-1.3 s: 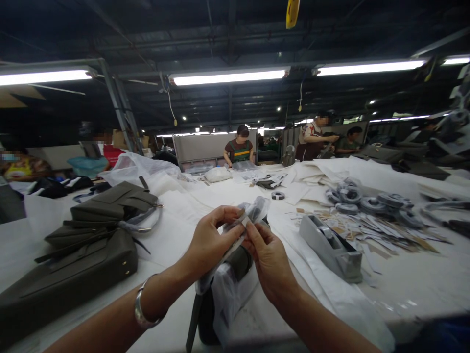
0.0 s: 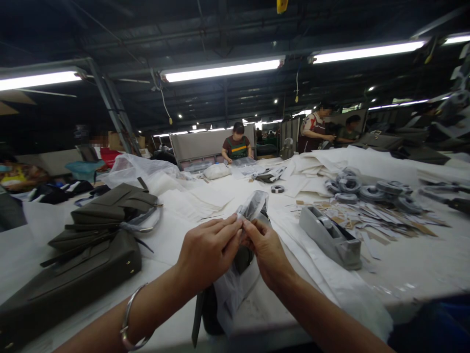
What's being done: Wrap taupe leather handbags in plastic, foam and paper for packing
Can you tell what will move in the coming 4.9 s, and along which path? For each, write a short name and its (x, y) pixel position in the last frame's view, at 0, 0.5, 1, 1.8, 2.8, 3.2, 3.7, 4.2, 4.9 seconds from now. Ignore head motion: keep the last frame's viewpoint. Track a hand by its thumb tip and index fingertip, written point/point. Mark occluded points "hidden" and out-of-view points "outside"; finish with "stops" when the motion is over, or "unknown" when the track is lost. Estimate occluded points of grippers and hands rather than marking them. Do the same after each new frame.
taupe handbag wrapped in foam and plastic: (231, 277) (232, 269) (237, 260) (238, 258) (231, 271) (228, 274) (233, 277) (233, 268) (240, 253)
coiled strap in plastic: hidden hidden hidden hidden (242, 214) (237, 215) (240, 219) (241, 235) (233, 233)
left hand: (238, 235)/(248, 224) (242, 221)/(241, 219) (243, 222)/(239, 220) (239, 218)/(235, 221) (242, 224)/(241, 226) (241, 229)/(240, 225) (244, 232)/(242, 229) (241, 220)/(241, 232) (220, 217)/(221, 223)
right hand: (243, 218)/(243, 231) (241, 216)/(243, 221) (268, 218)/(263, 216) (350, 215)/(345, 228) (257, 230)/(255, 240) (244, 223)/(249, 240) (248, 227)/(255, 245) (252, 226)/(255, 244) (323, 203)/(313, 206)

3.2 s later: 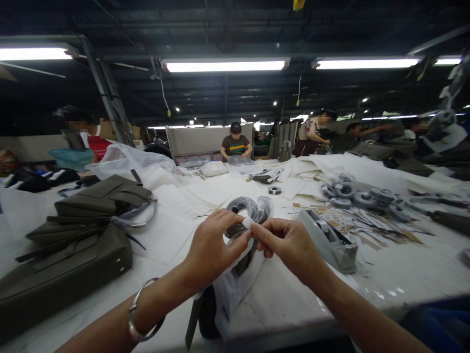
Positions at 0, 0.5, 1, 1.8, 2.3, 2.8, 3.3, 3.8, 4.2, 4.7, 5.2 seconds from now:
taupe handbag wrapped in foam and plastic: (229, 277) (233, 279) (233, 271) (241, 255) (238, 251) stops
coiled strap in plastic: (241, 216) (243, 220) (245, 237) (235, 233) stops
paper hang tag with string: hidden hidden hidden hidden (345, 225) (366, 245) (278, 289) (273, 298) (295, 331) (249, 289) (238, 287)
left hand: (247, 231)/(246, 227) (250, 235)/(248, 231) (249, 222)/(247, 234) (224, 217)/(223, 223) unknown
right hand: (252, 225)/(255, 243) (254, 229)/(259, 248) (257, 228)/(259, 246) (327, 208)/(315, 210) (348, 226)/(345, 227) (340, 214)/(338, 216) (296, 274)/(279, 241) (269, 311)/(259, 272) (270, 289)/(267, 311) (231, 251)/(225, 260) (233, 281)/(228, 263)

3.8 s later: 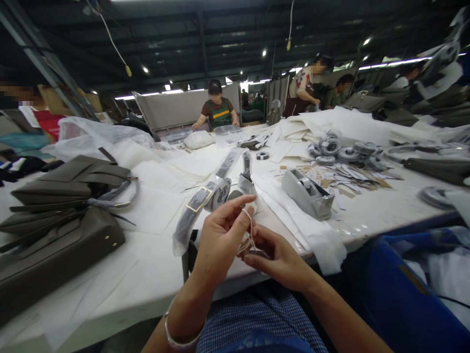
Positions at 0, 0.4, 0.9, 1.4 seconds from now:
paper hang tag with string: (248, 249) (265, 272) (228, 244) (218, 245)
left hand: (253, 208)/(255, 198) (209, 252)/(218, 237) (202, 220)/(204, 220) (169, 225)/(174, 233)
right hand: (245, 259)/(238, 230) (245, 242)/(244, 259) (209, 214)/(205, 223) (213, 240)/(208, 226)

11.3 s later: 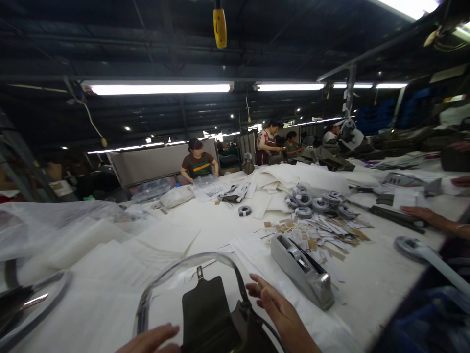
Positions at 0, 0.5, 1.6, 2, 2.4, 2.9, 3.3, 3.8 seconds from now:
taupe handbag with gold clasp: (217, 329) (209, 348) (215, 352) (215, 344) (212, 344) outside outside (203, 344)
right hand: (263, 289)/(250, 280) (262, 349)/(260, 312) outside outside (207, 350)/outside (137, 315)/(141, 298) (145, 305)/(149, 299) (141, 302)/(148, 296)

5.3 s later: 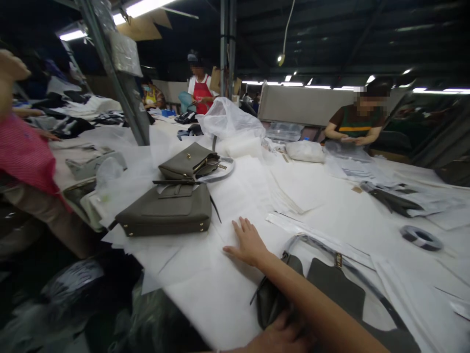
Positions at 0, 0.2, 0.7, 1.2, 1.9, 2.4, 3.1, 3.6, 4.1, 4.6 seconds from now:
taupe handbag with gold clasp: (323, 309) (325, 313) (331, 325) (337, 339) outside (338, 341) (343, 344) stops
white foam sheet: (176, 260) (176, 260) (187, 260) (328, 331) (335, 303) (330, 328) (335, 333) (343, 340) (339, 341) (339, 341)
right hand: (224, 250)/(234, 223) (205, 270)/(200, 250) (220, 258)/(213, 265) (357, 284)/(344, 288) outside/(340, 316) outside/(331, 344) outside/(324, 342) outside/(338, 339) outside/(336, 348) outside

